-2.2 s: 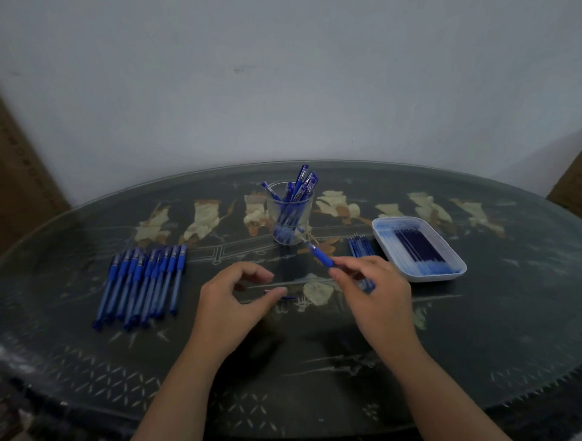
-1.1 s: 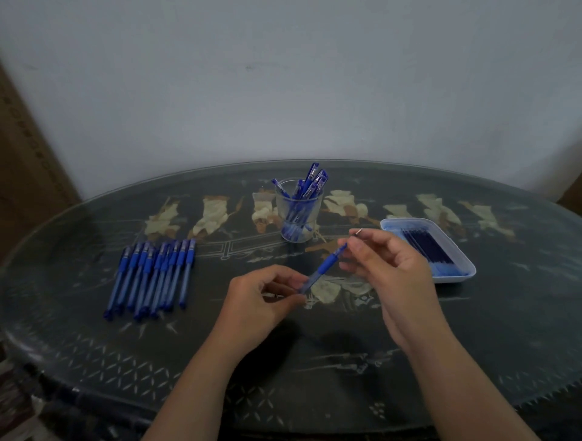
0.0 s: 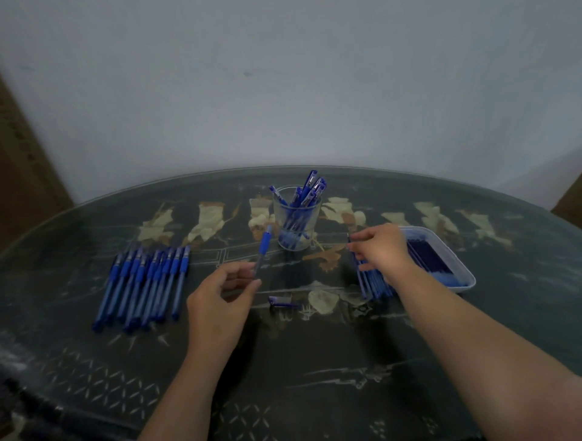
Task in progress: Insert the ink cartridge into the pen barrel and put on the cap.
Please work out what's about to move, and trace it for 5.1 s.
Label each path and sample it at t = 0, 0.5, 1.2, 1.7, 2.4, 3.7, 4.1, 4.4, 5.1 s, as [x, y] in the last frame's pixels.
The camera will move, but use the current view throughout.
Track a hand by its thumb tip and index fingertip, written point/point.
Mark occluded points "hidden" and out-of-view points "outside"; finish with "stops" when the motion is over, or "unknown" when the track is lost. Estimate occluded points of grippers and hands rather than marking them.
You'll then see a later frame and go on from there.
blue pen barrel: [257, 268] [258, 268] [257, 268] [258, 266] [258, 265] [283, 280] [282, 284] stops
full dark blue ink cartridge: hidden hidden hidden hidden [412, 248] [337, 251] [360, 241] stops
left hand: [259, 288]/[257, 269] [261, 288]/[257, 270] [259, 288]/[256, 270] [259, 289]/[255, 271] [261, 290]/[257, 272] [277, 302]/[281, 283] [271, 300]/[282, 281] stops
right hand: [348, 248]/[349, 241] [353, 254]/[350, 253] [358, 254]/[352, 255] [368, 242]/[362, 239] [425, 269]/[416, 273] [330, 262]/[330, 236] [349, 248]/[350, 229] stops

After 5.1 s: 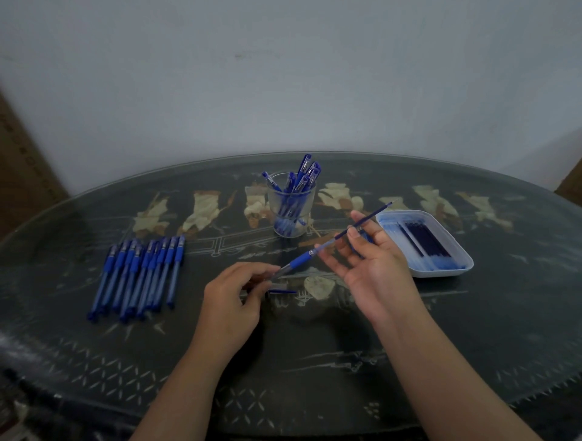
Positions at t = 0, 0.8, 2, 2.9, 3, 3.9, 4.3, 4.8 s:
blue pen barrel: [277, 274] [272, 269] [264, 267] [276, 272] stops
full dark blue ink cartridge: [353, 226] [287, 252] hidden hidden hidden hidden hidden hidden
metal pen tip: hidden hidden [315, 234] [312, 245] [312, 246] [314, 244] [313, 245] [309, 248]
left hand: [266, 289]/[278, 271] [265, 286]/[275, 266] [253, 280]/[266, 263] [262, 285]/[277, 269] stops
right hand: [342, 235]/[343, 215] [306, 257]/[291, 236] [318, 241]/[317, 232] [306, 254]/[311, 236] [312, 255]/[307, 236] [306, 254]/[313, 240] [309, 254]/[308, 240] [309, 249]/[312, 237]

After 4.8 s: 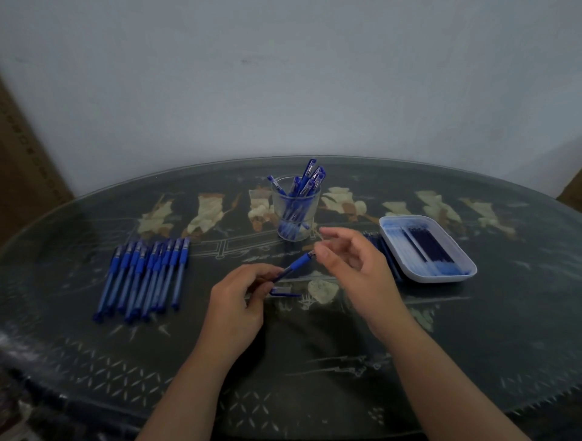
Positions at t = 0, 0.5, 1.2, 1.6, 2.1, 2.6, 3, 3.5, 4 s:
blue pen barrel: [280, 275] [269, 263] [285, 272] [294, 273] [296, 270] [295, 268] [310, 240] [308, 142] [294, 184]
blue pen cap: [285, 293] [285, 293] [338, 226] [324, 237] [316, 238] [313, 237] [337, 211] [325, 108] [296, 156]
metal pen tip: [315, 252] [294, 230] [308, 239] hidden hidden hidden hidden hidden hidden
left hand: [267, 288]/[283, 272] [256, 282]/[268, 265] [275, 292]/[283, 274] [278, 296]/[290, 278] [281, 298]/[295, 264] [281, 299]/[292, 265] [270, 283]/[272, 255] [256, 284]/[256, 261] [259, 284]/[259, 264]
right hand: [315, 253]/[317, 241] [303, 265]/[310, 238] [335, 233]/[342, 210] [321, 244]/[327, 223] [317, 248]/[318, 233] [312, 249]/[318, 245] [335, 223]/[340, 204] [326, 115]/[331, 96] [295, 159]/[296, 151]

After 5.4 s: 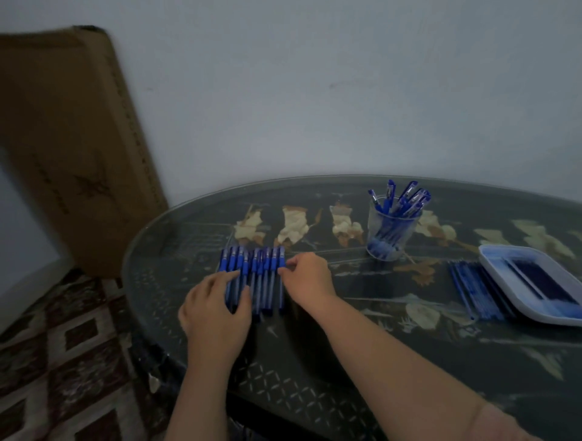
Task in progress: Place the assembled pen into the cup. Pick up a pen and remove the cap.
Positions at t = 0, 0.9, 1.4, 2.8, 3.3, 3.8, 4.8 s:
blue pen barrel: [282, 278] [313, 276] [430, 327] [460, 324] [464, 321] [464, 323] [460, 323]
blue pen cap: [282, 255] [294, 254] [409, 317] [438, 311] [436, 319] [453, 319] [453, 319]
left hand: [244, 288]/[238, 274] [254, 287]/[249, 265] [391, 321]/[391, 309] [382, 315]/[381, 308] [375, 323]/[384, 305] [386, 316]/[393, 290] [413, 323]/[413, 304]
right hand: [281, 269]/[285, 272] [314, 282]/[301, 259] [428, 338]/[408, 312] [437, 328]/[435, 317] [440, 326]/[438, 308] [438, 327]/[435, 309] [442, 325]/[430, 311]

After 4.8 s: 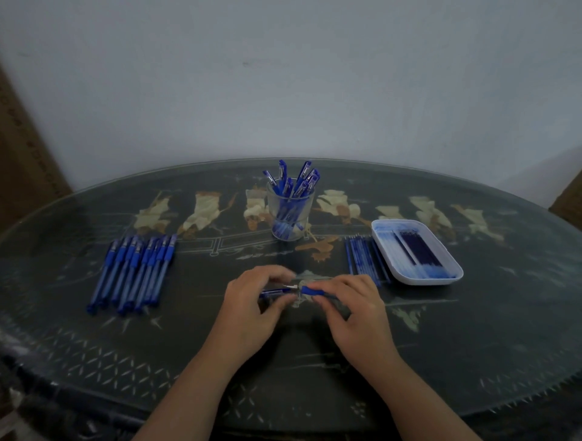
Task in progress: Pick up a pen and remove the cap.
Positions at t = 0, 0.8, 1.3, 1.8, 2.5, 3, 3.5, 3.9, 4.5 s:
blue pen barrel: [327, 294] [324, 295] [326, 295] [325, 295] [325, 293] [328, 293] [334, 287] [298, 292] [283, 302]
metal pen tip: [292, 287] [290, 290] [291, 289] [285, 287] [274, 281] [250, 295] stops
used ink cartridge: hidden hidden hidden hidden hidden [293, 286] [300, 271] [317, 244] [334, 264]
left hand: [293, 299]/[293, 280] [292, 292]/[289, 280] [294, 294]/[293, 280] [290, 299]/[289, 277] [278, 288]/[282, 278] [251, 302]/[261, 287] [258, 292]/[251, 267] [302, 319]/[293, 292] [285, 320]/[286, 302]
right hand: [317, 298]/[309, 285] [315, 298]/[306, 286] [315, 298]/[306, 285] [315, 299]/[307, 285] [317, 297]/[309, 284] [318, 296]/[311, 282] [324, 289]/[319, 272] [303, 282]/[307, 271] [355, 261]/[346, 251]

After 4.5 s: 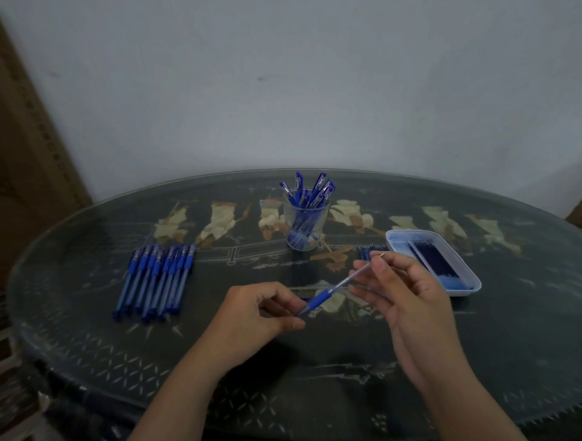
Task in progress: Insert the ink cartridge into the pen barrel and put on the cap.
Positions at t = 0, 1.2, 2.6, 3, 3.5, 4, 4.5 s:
blue pen barrel: [303, 312] [271, 280] [268, 277] [259, 271] [271, 275] [271, 274] [281, 280]
used ink cartridge: [354, 275] [364, 271] [367, 276] [365, 273] [365, 273] [365, 273] hidden
full dark blue ink cartridge: hidden hidden hidden hidden [415, 251] [389, 230] [358, 233]
left hand: [305, 329]/[306, 312] [277, 298]/[274, 276] [274, 290]/[269, 274] [267, 279]/[261, 266] [277, 285]/[272, 271] [274, 284]/[274, 270] [278, 290]/[289, 274]
right hand: [376, 272]/[364, 261] [359, 256]/[354, 241] [367, 255]/[355, 251] [399, 250]/[386, 243] [431, 270]/[422, 265] [399, 242]/[393, 223] [343, 249]/[343, 231]

